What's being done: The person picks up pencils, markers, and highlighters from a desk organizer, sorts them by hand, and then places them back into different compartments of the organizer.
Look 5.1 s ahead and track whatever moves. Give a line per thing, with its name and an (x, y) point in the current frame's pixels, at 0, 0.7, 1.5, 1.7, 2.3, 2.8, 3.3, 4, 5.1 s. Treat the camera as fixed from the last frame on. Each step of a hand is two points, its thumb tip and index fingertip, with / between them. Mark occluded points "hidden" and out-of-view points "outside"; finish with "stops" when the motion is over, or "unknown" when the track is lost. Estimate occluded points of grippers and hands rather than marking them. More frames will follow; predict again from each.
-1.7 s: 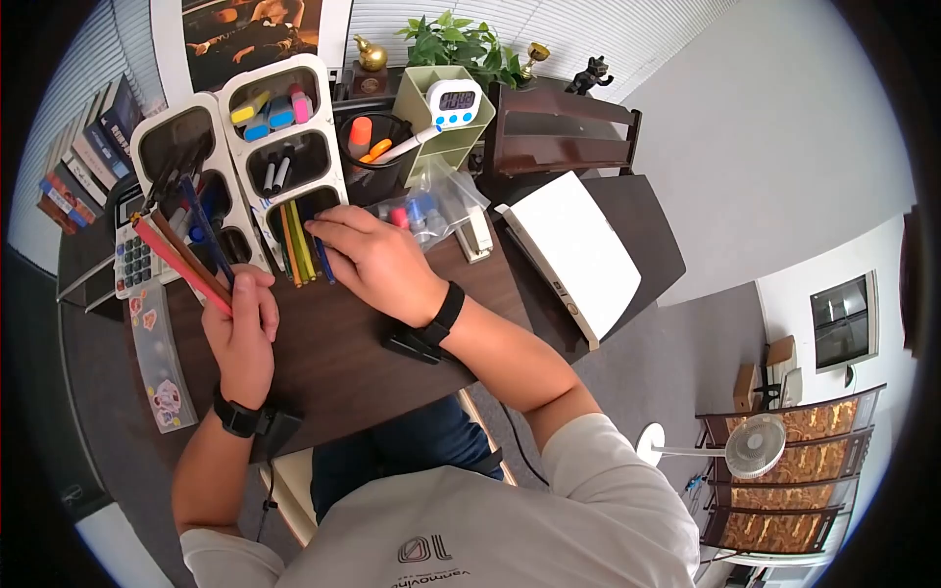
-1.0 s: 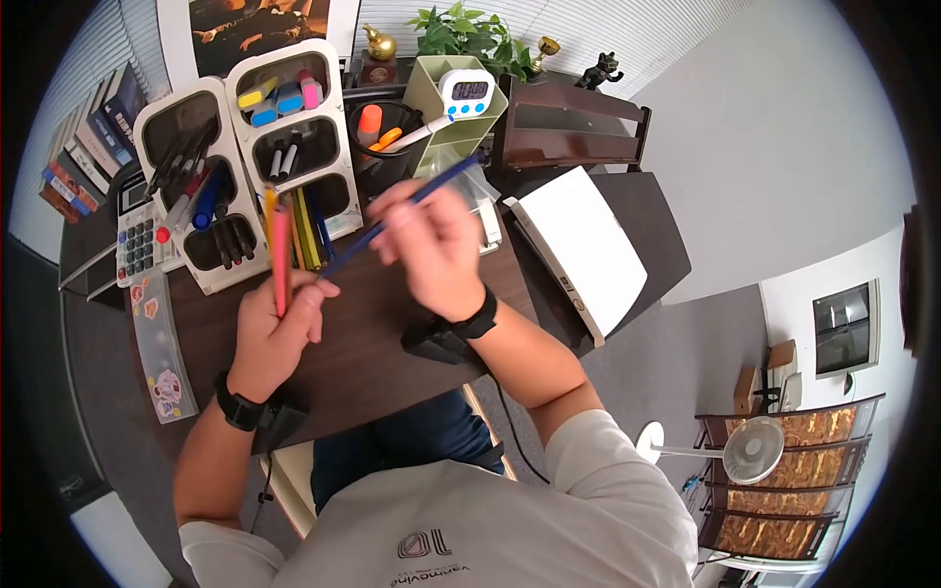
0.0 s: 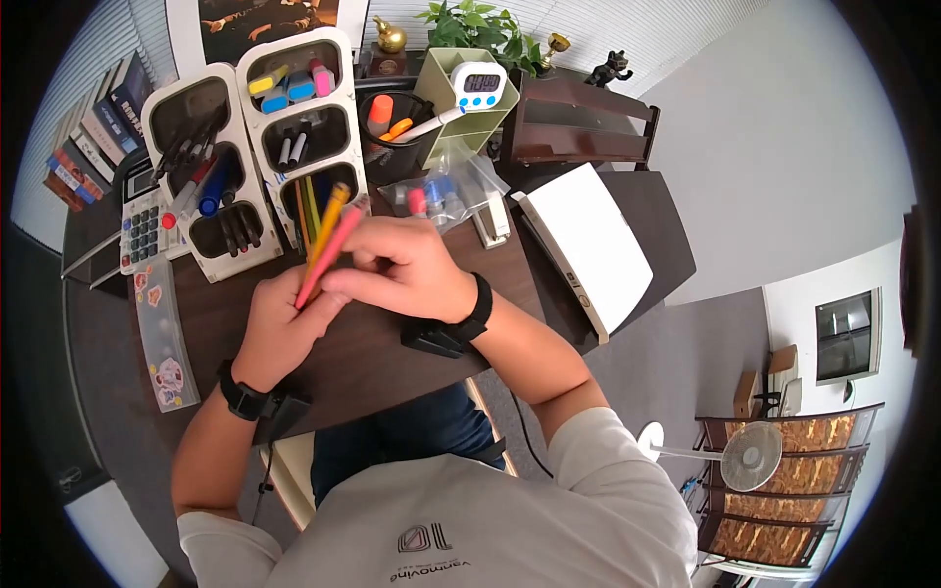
pink pencil: (328, 257) (231, 230) (321, 250) (262, 225) (279, 224) (416, 212) (345, 206) (321, 187) (215, 336)
golden yellow pencil: (324, 235) (248, 205) (393, 212) (415, 192) (350, 207) (342, 213) (342, 213) hidden (238, 316)
blue pencil: (328, 217) (328, 217) (328, 217) (328, 217) (328, 217) (328, 217) (328, 217) hidden (234, 300)
brown pencil: (287, 222) (348, 224) (339, 214) (339, 214) (339, 214) (339, 214) hidden hidden (222, 307)
pale yellow pencil: (313, 203) (313, 203) (313, 203) (313, 203) (313, 203) (313, 203) (313, 203) hidden (232, 283)
olive green pencil: (304, 223) (304, 223) (304, 223) (304, 223) (304, 223) (304, 223) (304, 223) hidden (216, 281)
left hand: (337, 289)/(335, 291) (264, 252)/(297, 278) (329, 280)/(347, 306) (291, 260)/(320, 291) (301, 260)/(322, 296) (351, 297)/(350, 319) (285, 252)/(317, 254) (300, 241)/(316, 273) (264, 272)/(271, 287)
right hand: (337, 277)/(332, 254) (353, 224)/(345, 197) (384, 216)/(377, 212) (404, 190)/(402, 175) (373, 214)/(356, 183) (425, 200)/(419, 197) (366, 229)/(343, 195) (328, 266)/(305, 236) (328, 231)/(310, 243)

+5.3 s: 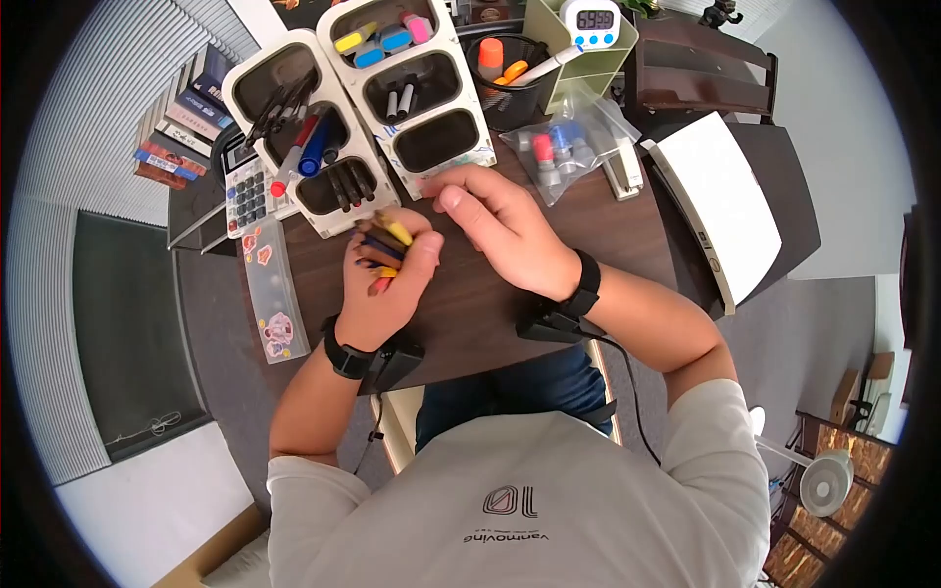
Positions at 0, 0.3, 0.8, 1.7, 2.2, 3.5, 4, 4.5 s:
pink pencil: (379, 284) (417, 267) (466, 199) (388, 160) (322, 155) (328, 161) (326, 168) (307, 169)
golden yellow pencil: (374, 260) (422, 238) (488, 211) (418, 151) (343, 148) (344, 159) (349, 161) (327, 165)
navy blue pencil: hidden hidden hidden (426, 140) (354, 139) (362, 145) (361, 147) (346, 149)
blue pencil: (373, 242) (418, 222) (481, 198) (423, 142) (350, 142) (355, 150) (356, 150) (338, 153)
brown pencil: hidden hidden hidden (446, 139) (369, 138) (374, 143) (529, 180) (435, 177)
dark brown pencil: hidden hidden hidden (456, 137) (529, 165) hidden (425, 190) (425, 190)
pale yellow pencil: (396, 231) (438, 224) (426, 188) (407, 126) (328, 130) (336, 138) (335, 141) (319, 151)
dark green pencil: hidden hidden hidden (396, 136) (328, 141) (334, 148) (333, 155) (313, 158)
orange pencil: hidden hidden hidden (379, 154) (316, 161) (321, 166) (317, 172) (299, 175)
left hand: (439, 241)/(428, 244) (465, 249)/(448, 245) (468, 237)/(457, 208) (414, 203)/(432, 221) (367, 192)/(395, 210) (379, 202)/(394, 215) (377, 204)/(399, 226) (361, 204)/(386, 218)
right hand: (442, 200)/(435, 184) (460, 255)/(420, 216) (440, 218)/(440, 213) (462, 216)/(429, 194) (490, 170)/(490, 146) (458, 201)/(422, 167) (474, 175)/(483, 154) (439, 185)/(424, 156)

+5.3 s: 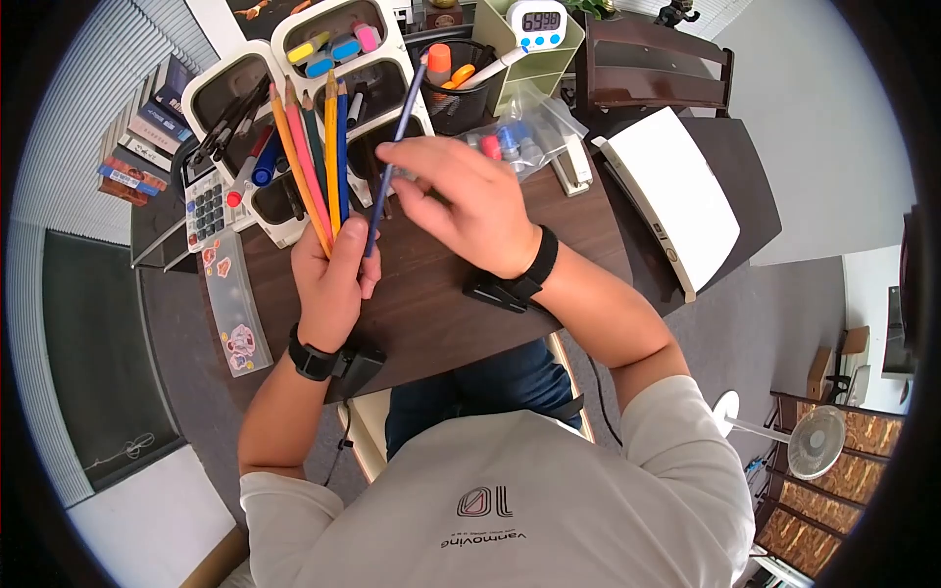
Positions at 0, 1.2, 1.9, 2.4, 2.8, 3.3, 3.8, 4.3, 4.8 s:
pink pencil: (309, 169) (339, 161) (282, 168) (271, 170) (324, 163) (275, 174) (268, 175) (327, 169) (288, 170)
golden yellow pencil: (332, 162) (356, 159) (305, 151) (293, 154) (357, 145) (299, 151) (292, 151) (373, 147) (414, 161)
navy blue pencil: (393, 156) hidden (384, 182) stops
blue pencil: (343, 156) (368, 149) (444, 166) (397, 175) stops
pale yellow pencil: hidden (350, 146) (311, 146) (299, 153) (367, 142) (450, 174) (398, 174) (388, 174) (388, 174)
dark green pencil: (319, 159) (348, 152) (291, 162) (278, 161) (336, 156) (337, 158) (337, 159) (337, 161) (295, 166)
orange pencil: (300, 175) (328, 167) (268, 174) (259, 178) (307, 174) (262, 177) (257, 178) (316, 171) (278, 169)
left hand: (349, 216)/(366, 232) (367, 215)/(383, 226) (321, 204)/(348, 218) (314, 205)/(343, 217) (346, 213)/(370, 223) (315, 206)/(348, 224) (310, 207)/(342, 222) (356, 219)/(385, 234) (324, 198)/(350, 216)
right hand: (405, 188)/(389, 152) (404, 207)/(363, 180) (422, 178)/(434, 150) (406, 186)/(387, 155) (411, 206)/(363, 178) (419, 179)/(418, 154) (413, 182)/(388, 152) (401, 221)/(366, 199) (416, 167)/(408, 148)

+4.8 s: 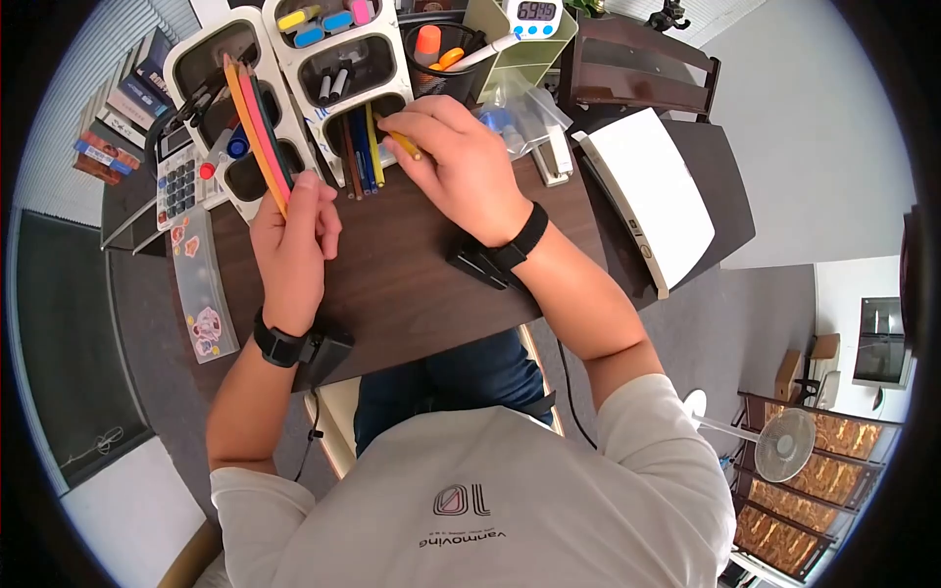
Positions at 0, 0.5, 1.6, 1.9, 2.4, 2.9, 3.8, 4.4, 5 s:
pink pencil: (266, 143) (277, 138) (371, 152) (315, 132) (262, 140) (278, 138) (400, 122) (406, 148) (388, 116)
golden yellow pencil: (398, 138) (382, 146) stops
dark green pencil: (273, 138) (285, 144) (384, 166) (329, 137) (466, 137) (398, 158) (393, 152) stops
olive green pencil: hidden hidden (372, 121) hidden hidden hidden (351, 132) (260, 121) (297, 121)
orange pencil: (256, 141) (266, 139) (352, 149) (299, 137) (248, 141) (267, 139) (313, 148) (231, 146) (256, 143)
left hand: (301, 173)/(326, 194) (308, 174)/(328, 182) (370, 225)/(374, 248) (333, 200)/(356, 230) (295, 181)/(331, 209) (305, 171)/(338, 186) (345, 211)/(369, 241) (278, 175)/(323, 194) (303, 185)/(342, 215)
right hand: (398, 145)/(392, 125) (393, 180)/(366, 136) (385, 222)/(342, 199) (379, 224)/(341, 194) (442, 124)/(454, 94) (407, 157)/(382, 124) (388, 202)/(360, 170) (408, 152)/(397, 124) (414, 166)/(393, 128)

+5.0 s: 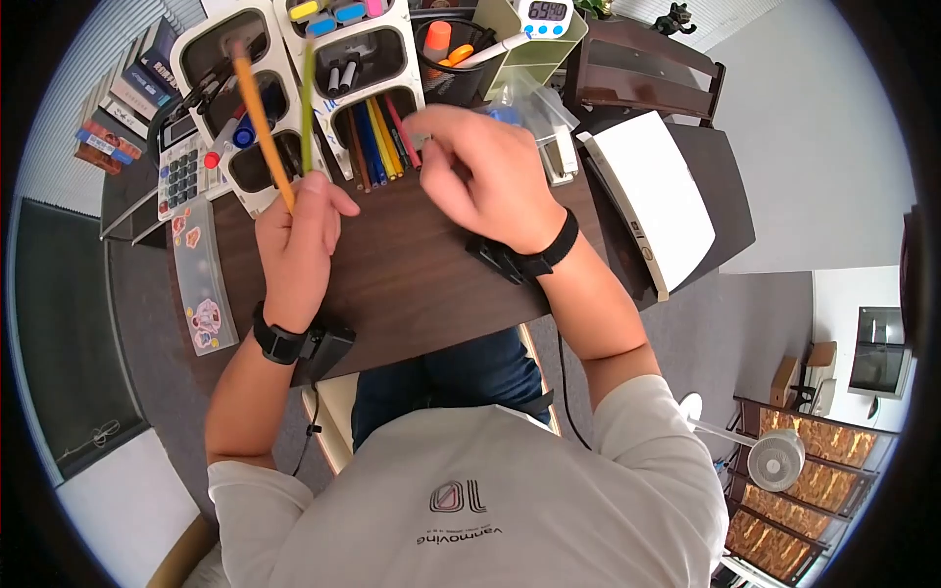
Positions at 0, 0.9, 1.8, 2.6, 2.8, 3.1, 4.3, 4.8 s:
pink pencil: (403, 132) (403, 132) (403, 132) (403, 132) (403, 132) (403, 132) (393, 107) (395, 120)
olive green pencil: (306, 112) (443, 149) (401, 145) (371, 137) (371, 137) (371, 137) (371, 137) (382, 138)
orange pencil: (263, 132) (292, 131) (359, 149) (351, 199) (363, 215) (397, 174) (358, 143) hidden
left hand: (309, 176)/(348, 208) (333, 180)/(353, 220) (338, 191)/(364, 248) (356, 206)/(376, 279) (354, 214)/(360, 299) (364, 223)/(374, 259) (337, 143)/(388, 165) (386, 141)/(396, 160)
right hand: (422, 161)/(403, 121) (420, 135)/(414, 115) (393, 165)/(398, 131) (390, 217)/(363, 188) (383, 231)/(358, 209) (400, 183)/(392, 161) (398, 153)/(394, 125) (431, 147)/(416, 153)

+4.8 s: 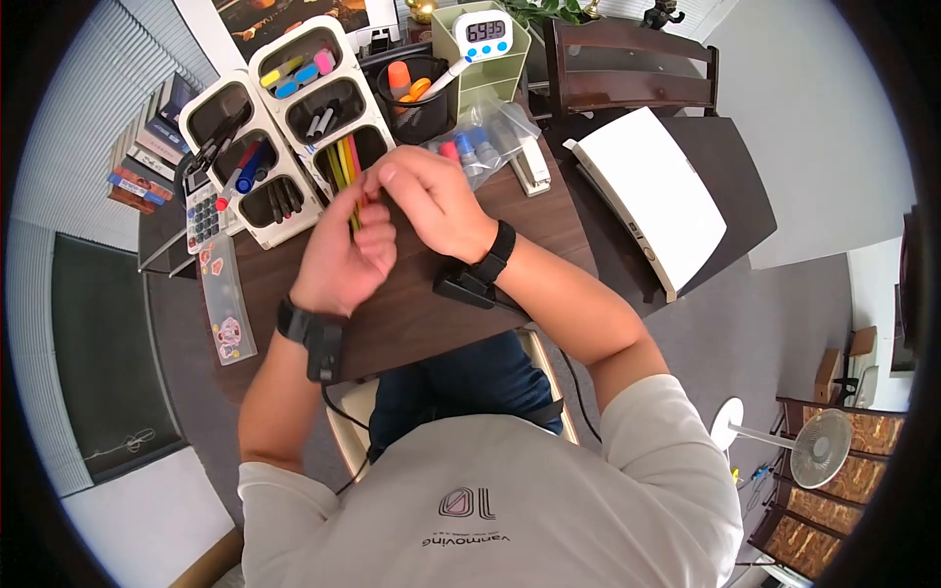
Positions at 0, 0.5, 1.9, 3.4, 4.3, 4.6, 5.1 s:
pink pencil: (356, 159) (389, 202) (284, 288) hidden hidden hidden (284, 268)
pale yellow pencil: hidden (393, 212) hidden (310, 306) stops
olive green pencil: (338, 176) (390, 223) (290, 308) (311, 304) (315, 304) stops
left hand: (357, 176)/(365, 191) (389, 251)/(361, 233) (304, 275)/(303, 285) (296, 301)/(305, 263) stops
right hand: (379, 178)/(374, 184) (353, 222)/(352, 213) (364, 214)/(350, 174) (352, 213)/(328, 197) (356, 313)/(329, 318) (355, 323)/(324, 329) (361, 282)/(341, 281)

